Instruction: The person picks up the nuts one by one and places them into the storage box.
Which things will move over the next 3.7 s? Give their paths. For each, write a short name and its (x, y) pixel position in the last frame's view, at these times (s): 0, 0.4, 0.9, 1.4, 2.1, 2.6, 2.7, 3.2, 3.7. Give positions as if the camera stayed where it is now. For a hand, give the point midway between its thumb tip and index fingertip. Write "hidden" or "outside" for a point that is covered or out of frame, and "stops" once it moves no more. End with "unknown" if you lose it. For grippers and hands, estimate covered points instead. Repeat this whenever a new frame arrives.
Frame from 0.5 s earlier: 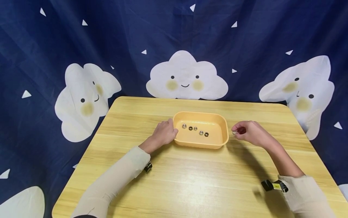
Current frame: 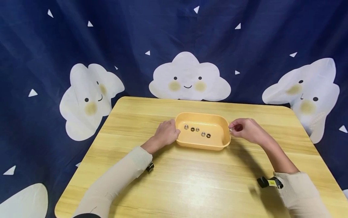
small silver metal nut: (231, 130) (226, 127) (219, 124) (214, 124) (209, 127) (207, 128) (207, 128) stops
right hand: (230, 132) (225, 129) (218, 126) (213, 126) (209, 128) (208, 129) stops

